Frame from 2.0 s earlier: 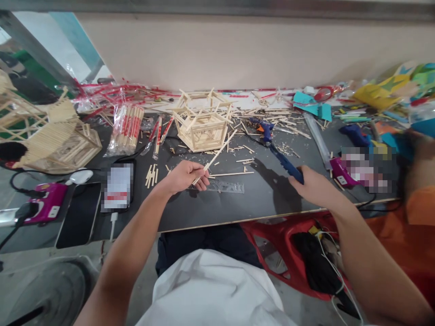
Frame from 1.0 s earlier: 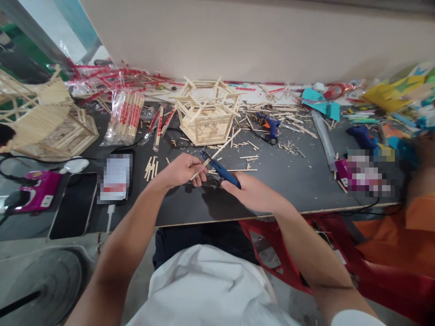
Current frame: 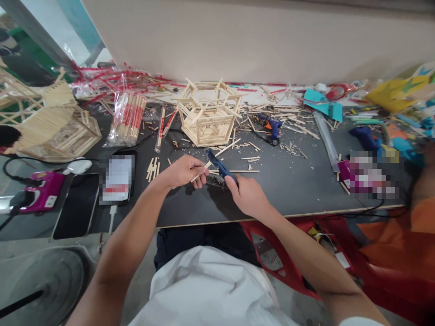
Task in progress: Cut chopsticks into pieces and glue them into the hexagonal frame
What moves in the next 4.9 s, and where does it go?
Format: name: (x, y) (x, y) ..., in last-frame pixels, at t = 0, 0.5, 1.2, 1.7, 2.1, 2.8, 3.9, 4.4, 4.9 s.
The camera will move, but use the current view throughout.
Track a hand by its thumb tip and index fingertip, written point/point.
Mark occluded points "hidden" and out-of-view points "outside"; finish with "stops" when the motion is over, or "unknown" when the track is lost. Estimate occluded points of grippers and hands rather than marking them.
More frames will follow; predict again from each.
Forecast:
blue cutting pliers: (220, 168) (284, 170) (296, 168) stops
wooden chopstick: (228, 148) (228, 148) (240, 157) (217, 157) (217, 154) (220, 154) (220, 155) (221, 155) (216, 157)
short wooden stick piece: (200, 173) (206, 160) (207, 159) hidden hidden (209, 166) (211, 168) (212, 168) (208, 168)
left hand: (208, 171)/(206, 178) (204, 161)/(207, 164) (207, 160)/(208, 164) (210, 158)/(215, 158) (204, 155)/(209, 155) (218, 161)/(221, 164) (219, 162)/(222, 166) (219, 162)/(222, 166) (216, 163)/(217, 167)
right hand: (224, 178)/(232, 189) (278, 175)/(290, 176) (244, 158)/(238, 157) (223, 156)/(220, 157) (220, 155)/(223, 155) (219, 146)/(222, 139) (218, 147)/(223, 142) (219, 147)/(224, 143) (244, 147)/(249, 135)

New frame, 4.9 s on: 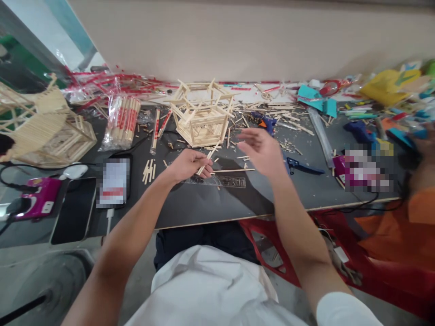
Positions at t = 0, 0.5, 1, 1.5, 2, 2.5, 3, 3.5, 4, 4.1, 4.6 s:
blue cutting pliers: (294, 167) (287, 167) (241, 171) (224, 168) (220, 164) (223, 168) (275, 159) (284, 164) stops
wooden chopstick: (231, 170) (231, 170) (231, 170) (231, 170) (231, 170) (231, 170) (231, 170) (231, 170) (229, 152) (232, 147) (215, 151)
short wooden stick piece: (203, 168) (200, 167) (200, 165) (201, 171) (201, 171) (201, 173) (203, 154) (204, 158) (199, 149) (201, 155) (201, 171)
left hand: (211, 162)/(212, 167) (209, 161)/(209, 165) (208, 162)/(209, 166) (209, 165)/(209, 173) (209, 167)/(209, 175) (211, 169)/(209, 177) (201, 156)/(201, 164) (203, 158)/(203, 163) (206, 151)/(206, 155) (210, 154)/(210, 158) (216, 165)/(213, 171)
right hand: (238, 146)/(242, 134) (289, 178)/(293, 166) (240, 181)/(249, 189) (221, 175)/(232, 183) (222, 169)/(234, 186) (226, 172)/(234, 184) (270, 166)/(279, 170) (254, 170)/(252, 164) (227, 162)/(229, 164) (221, 156)/(222, 158) (211, 153)/(214, 157)

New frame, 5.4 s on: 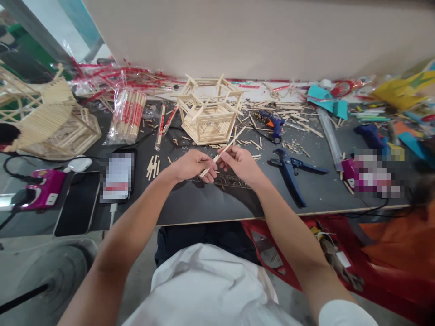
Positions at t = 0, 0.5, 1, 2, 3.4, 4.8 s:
blue cutting pliers: (290, 166) (293, 169) (285, 173) (233, 168) (302, 163) (302, 164)
wooden chopstick: (224, 151) (225, 153) (226, 151) (226, 152) (240, 140) (216, 157)
short wooden stick piece: (207, 170) (205, 171) (206, 170) (206, 171) (207, 155) (210, 155)
left hand: (216, 165)/(216, 172) (214, 166)/(213, 175) (214, 165)/(214, 173) (215, 165)/(214, 174) (204, 157)/(204, 163) (213, 157)/(214, 165)
right hand: (221, 152)/(221, 155) (287, 184)/(307, 163) (287, 185)/(291, 185) (229, 177)/(241, 186) (292, 169)/(309, 168) (216, 154)/(219, 150)

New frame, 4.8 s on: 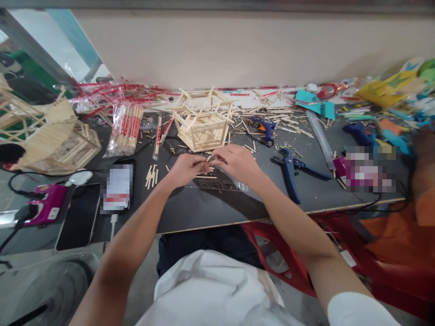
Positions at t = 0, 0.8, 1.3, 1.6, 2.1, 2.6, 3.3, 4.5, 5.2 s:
blue cutting pliers: (293, 166) (293, 166) (293, 166) (293, 166) (293, 166) (293, 166) (293, 166) (236, 172) (230, 174)
short wooden stick piece: (206, 161) (207, 175) (206, 175) (207, 175) (206, 176) (206, 177) (203, 175) (202, 171) (205, 175)
left hand: (209, 164)/(210, 171) (218, 170)/(218, 173) (216, 168)/(218, 171) (215, 168)/(219, 172) (216, 169)/(219, 173) (215, 169)/(219, 173) (210, 167)/(213, 174) (207, 165)/(210, 171) (211, 171)/(212, 179)
right hand: (211, 161)/(213, 156) (215, 154)/(215, 156) (214, 154)/(214, 157) (213, 155)/(214, 158) (212, 156)/(214, 159) (212, 155)/(213, 159) (256, 159)/(257, 157) (236, 182)/(245, 191) (228, 182)/(236, 190)

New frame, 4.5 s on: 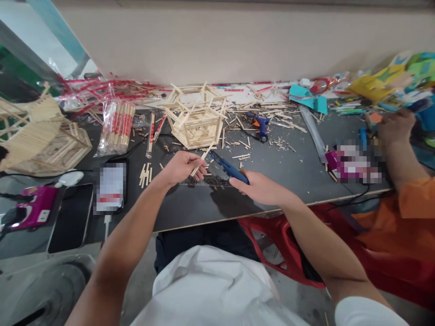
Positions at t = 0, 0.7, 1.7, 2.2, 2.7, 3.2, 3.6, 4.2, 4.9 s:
blue cutting pliers: (230, 168) (225, 171) (224, 172) (229, 168) (275, 164) (276, 165) (272, 162) stops
wooden chopstick: (203, 158) (209, 162) (212, 162) hidden hidden hidden hidden hidden hidden
short wooden stick piece: (196, 168) (200, 172) (201, 172) (198, 166) (198, 160) (198, 158) hidden hidden hidden
left hand: (201, 162)/(204, 169) (205, 168)/(207, 176) (207, 168)/(207, 177) (201, 164)/(203, 173) (197, 160)/(197, 167) (200, 160)/(199, 166) (177, 151)/(182, 151) (153, 146)/(147, 144) (192, 161)/(198, 162)
right hand: (230, 179)/(240, 187) (222, 178)/(230, 187) (222, 180)/(233, 186) (229, 178)/(240, 183) (269, 171)/(286, 167) (271, 172)/(290, 165) stops

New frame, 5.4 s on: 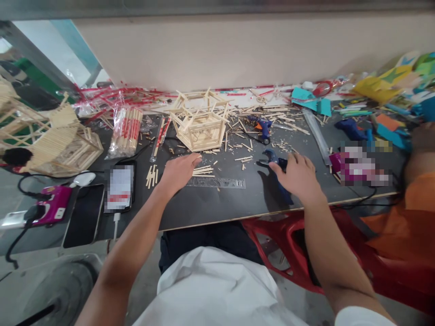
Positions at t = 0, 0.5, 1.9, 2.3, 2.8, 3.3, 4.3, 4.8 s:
blue hot glue gun with orange trigger: (262, 126) (262, 124) (245, 86) (240, 90) (241, 90) (244, 90) (249, 91) (252, 93)
left hand: (197, 160)/(199, 160) (194, 130)/(198, 128) (189, 102)/(189, 112) (191, 104)/(189, 115) (192, 106)/(191, 115) (192, 105)/(190, 115) (190, 103)/(196, 107) (198, 106)/(201, 106)
right hand: (272, 163)/(287, 154) (258, 137)/(267, 131) (245, 102)/(249, 100) (241, 104)/(246, 101) (241, 104)/(248, 102) (243, 104)/(251, 103) (253, 107)/(264, 103) (257, 108)/(266, 104)

